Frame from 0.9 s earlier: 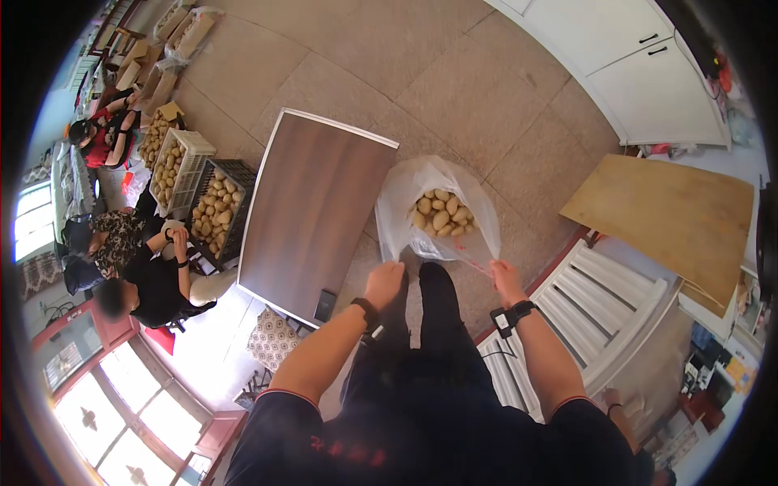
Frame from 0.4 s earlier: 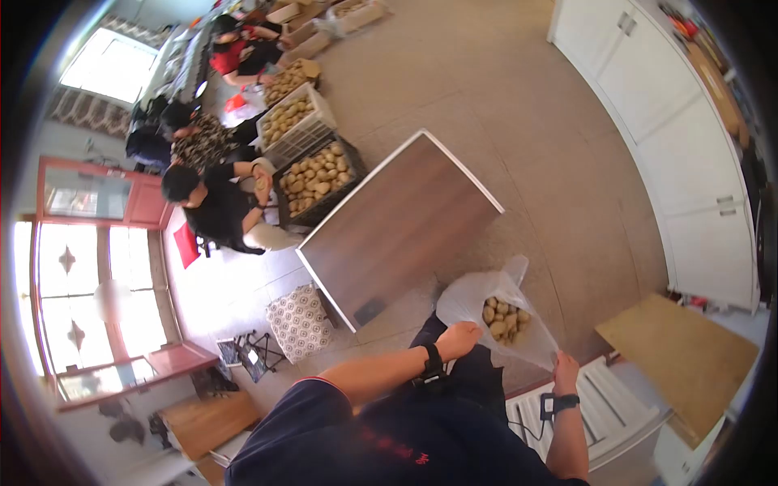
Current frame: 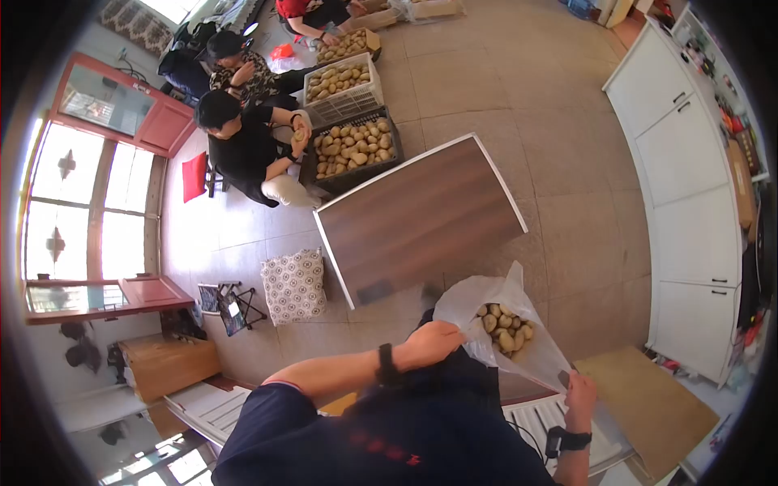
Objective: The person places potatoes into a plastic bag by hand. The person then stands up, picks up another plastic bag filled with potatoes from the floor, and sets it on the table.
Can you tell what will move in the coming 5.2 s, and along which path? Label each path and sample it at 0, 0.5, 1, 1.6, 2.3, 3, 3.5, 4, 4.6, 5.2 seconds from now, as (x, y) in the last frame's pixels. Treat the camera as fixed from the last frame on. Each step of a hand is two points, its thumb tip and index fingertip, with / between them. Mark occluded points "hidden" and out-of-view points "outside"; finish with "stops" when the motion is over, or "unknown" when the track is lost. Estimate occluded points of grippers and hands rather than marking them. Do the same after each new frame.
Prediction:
clear plastic bag of potatoes: (503, 326) (450, 265) (379, 211) (376, 222) (387, 226) (394, 230) (395, 233) (396, 233) (391, 236) (386, 234)
left hand: (462, 334)/(452, 345) (299, 275)/(303, 293) (264, 223)/(273, 229) (273, 244)/(280, 245) (286, 271)/(291, 273) (298, 291)/(294, 288) (299, 295)/(292, 293) (309, 305)/(304, 302) (295, 305)/(292, 300) (289, 328)/(291, 325)
right hand: (575, 368)/(573, 384) (537, 258)/(548, 286) (409, 146)/(422, 160) (383, 178)/(398, 184) (428, 192)/(435, 196) (448, 215)/(453, 215) (429, 231)/(432, 225) (428, 235)/(426, 221) (407, 263)/(403, 234) (388, 348)/(391, 334)

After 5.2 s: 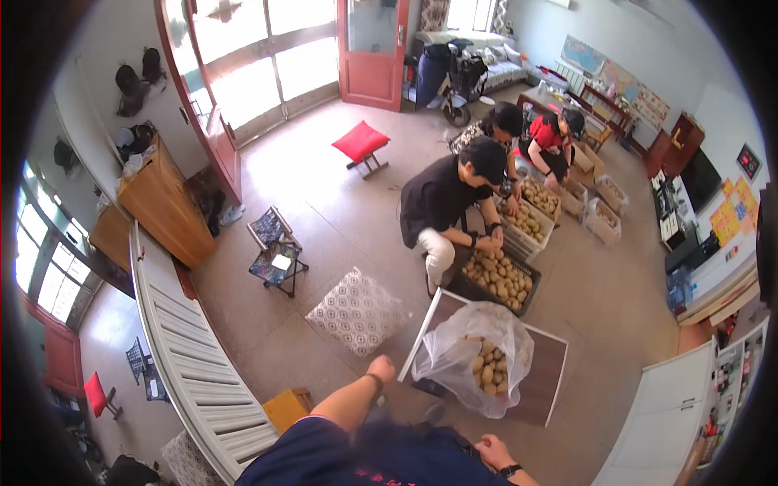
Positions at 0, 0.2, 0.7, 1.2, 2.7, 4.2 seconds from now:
left hand: (389, 362)/(389, 361) (367, 386)/(366, 390) (341, 434)/(340, 438) (311, 419)/(309, 421) (341, 284)/(333, 285) (408, 234)/(405, 237)
right hand: (477, 443)/(483, 434) (483, 448)/(483, 447) (474, 414)/(475, 416) (436, 429)/(437, 431) (408, 382)/(406, 386) (380, 315)/(382, 316)

